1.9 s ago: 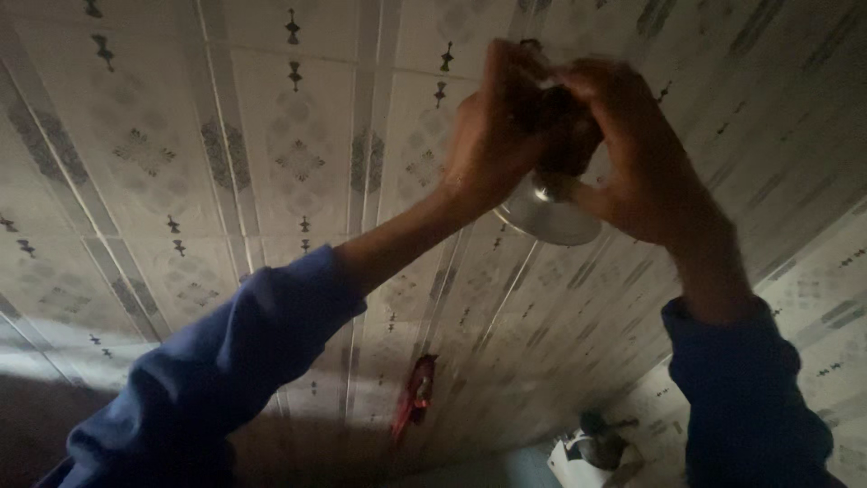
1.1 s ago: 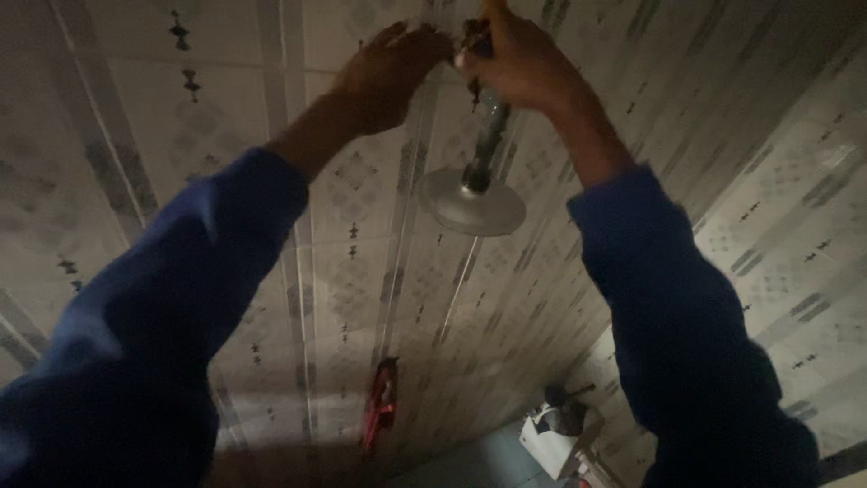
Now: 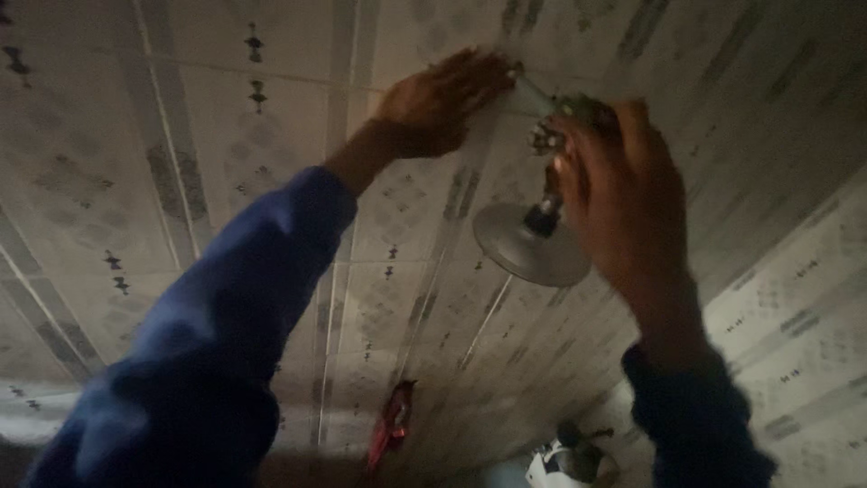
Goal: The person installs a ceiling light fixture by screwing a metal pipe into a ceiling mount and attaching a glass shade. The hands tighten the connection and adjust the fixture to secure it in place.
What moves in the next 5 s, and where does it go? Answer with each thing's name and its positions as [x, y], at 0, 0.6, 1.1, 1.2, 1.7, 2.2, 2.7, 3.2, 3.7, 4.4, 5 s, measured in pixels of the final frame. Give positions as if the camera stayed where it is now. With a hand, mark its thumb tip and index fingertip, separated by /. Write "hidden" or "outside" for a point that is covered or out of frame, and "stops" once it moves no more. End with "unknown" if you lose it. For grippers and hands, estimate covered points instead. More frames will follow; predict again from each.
dark green scrubbing cloth: [572, 125] [571, 226] [535, 219] [537, 214] [479, 232] [480, 233] [567, 218] [572, 218] [487, 271] [602, 201] [531, 114]
left hand: [468, 121]/[515, 74] [463, 150]/[513, 82] [464, 117]/[520, 87] [466, 125]/[520, 84] [484, 106]/[517, 80] [471, 103]/[509, 83] [472, 119]/[521, 76] [472, 139]/[524, 78] [477, 130]/[529, 74] [475, 124]/[530, 69] [470, 135]/[515, 77]
right hand: [558, 159]/[564, 116] [592, 232]/[596, 198] [538, 201]/[524, 188] [545, 202]/[535, 201] [469, 228]/[478, 210] [454, 223]/[465, 217] [579, 200]/[580, 187] [572, 235]/[579, 184] [457, 259]/[477, 236] [583, 187]/[601, 170] [503, 95]/[528, 70]

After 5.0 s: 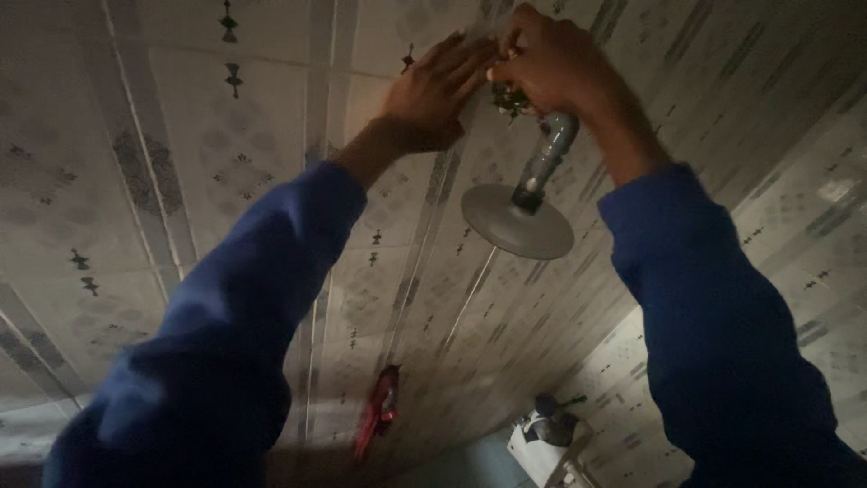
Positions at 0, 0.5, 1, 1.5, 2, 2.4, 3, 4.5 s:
dark green scrubbing cloth: [515, 95] [526, 122] [514, 98] [521, 91] [537, 99] [529, 93] [551, 93] [554, 116]
right hand: [488, 76]/[511, 50] [508, 139]/[533, 103] [485, 73]/[493, 75] [507, 73]/[521, 69] [521, 76]/[540, 98] [511, 80]/[522, 83] [529, 63]/[528, 71] [575, 64]/[544, 61]

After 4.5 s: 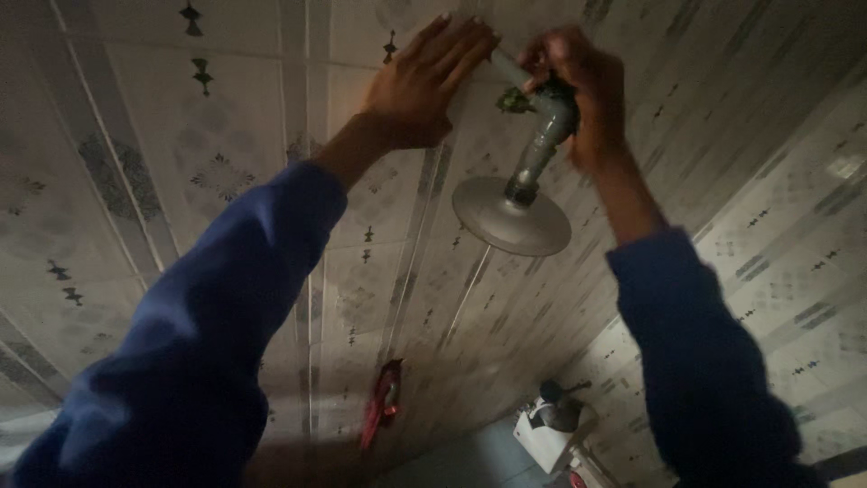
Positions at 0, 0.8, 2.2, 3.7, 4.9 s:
dark green scrubbing cloth: [545, 100] [528, 93] [527, 74] [570, 98] [547, 87]
right hand: [565, 42]/[532, 40] [528, 58]/[537, 58] [561, 68]/[547, 69] [579, 52]/[571, 86] [572, 17]/[550, 68]

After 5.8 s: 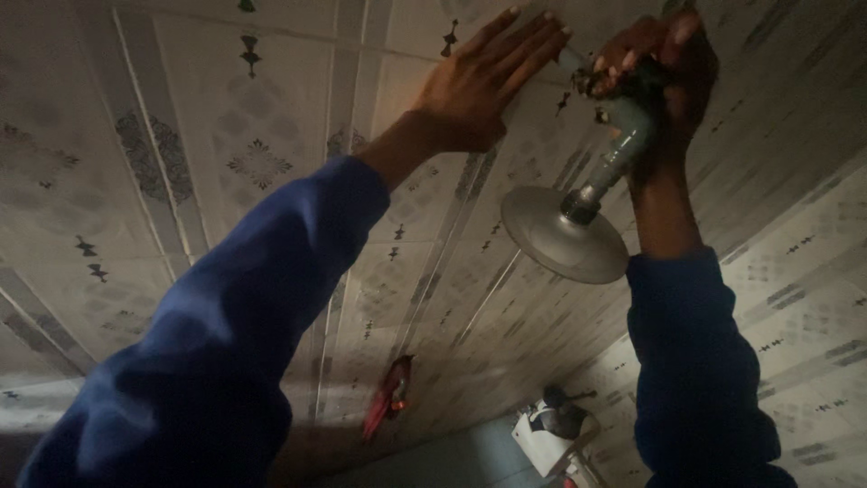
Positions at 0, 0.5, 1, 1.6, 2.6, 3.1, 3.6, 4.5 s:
dark green scrubbing cloth: [631, 84] [640, 102] [581, 52] [613, 84] [628, 88] [590, 55] [625, 79] [632, 87]
left hand: [490, 98]/[570, 32] [489, 104]/[563, 38] [499, 99]/[544, 42] [496, 99]/[524, 40] [514, 91]/[526, 58] [505, 100]/[516, 51] [500, 102]/[555, 47] [502, 95]/[557, 45]
right hand: [674, 41]/[632, 76] [711, 47]/[634, 88] [577, 35]/[568, 61] [607, 15]/[590, 85] [686, 8]/[594, 98] [635, 5]/[568, 85] [650, 26]/[597, 48] [628, 60]/[596, 72]

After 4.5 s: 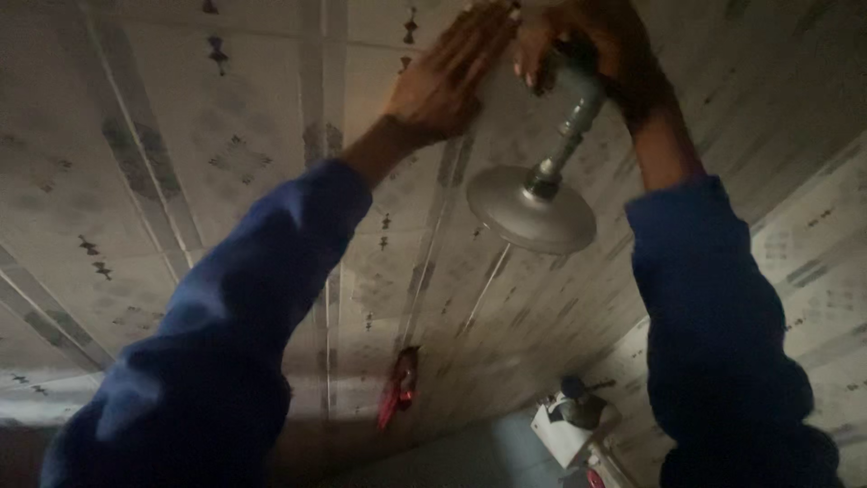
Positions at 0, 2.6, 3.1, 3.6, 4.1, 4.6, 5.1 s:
dark green scrubbing cloth: [572, 54] [533, 63] [537, 42] [534, 48] [561, 41] [568, 102] [600, 66]
left hand: [467, 77]/[511, 22] [478, 103]/[492, 56] [476, 104]/[497, 44] [475, 100]/[497, 43] [468, 98]/[498, 42] [461, 90]/[507, 37] [537, 175]/[521, 152]
right hand: [559, 26]/[539, 43] [549, 40]/[533, 69] [542, 44]/[528, 72] [541, 42]/[527, 69] [552, 39]/[526, 52] [560, 69]/[555, 46] [633, 39]/[579, 35]

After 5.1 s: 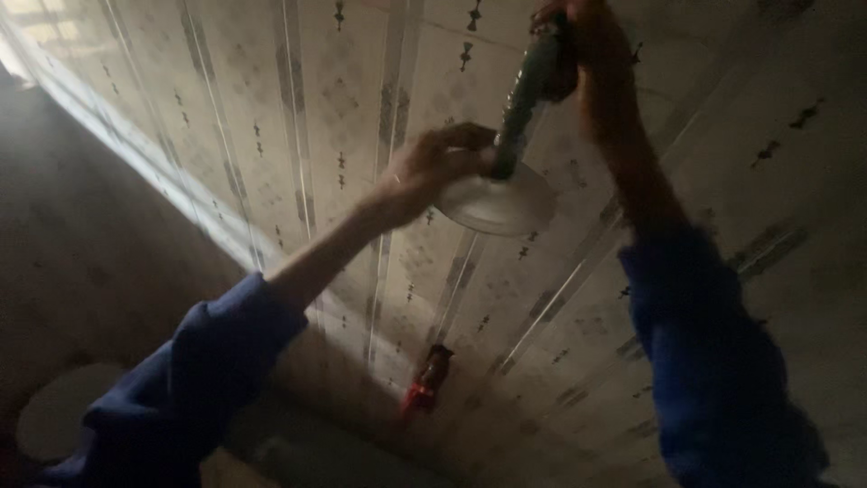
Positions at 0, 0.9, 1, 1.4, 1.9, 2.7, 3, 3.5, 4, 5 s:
dark green scrubbing cloth: [561, 61] [528, 186] [511, 207] [466, 241] [576, 86] [542, 35] [526, 47] [536, 39] [542, 52] [540, 54]
left hand: [481, 164]/[490, 147] [423, 179]/[453, 129] [428, 178]/[455, 130] [431, 191]/[469, 149] [539, 120]/[525, 53] [541, 111]/[519, 51] [536, 152]/[504, 122] [538, 148]/[505, 131] [538, 149]/[506, 135] [529, 179]/[501, 179]
right hand: [581, 28]/[547, 29] [538, 156]/[526, 167] [519, 188]/[513, 194] [449, 238]/[464, 224] [603, 48]/[595, 63] [499, 8]/outside [484, 26]/[517, 29] outside/[504, 6] [483, 2]/[504, 32] [508, 22]/[506, 33]

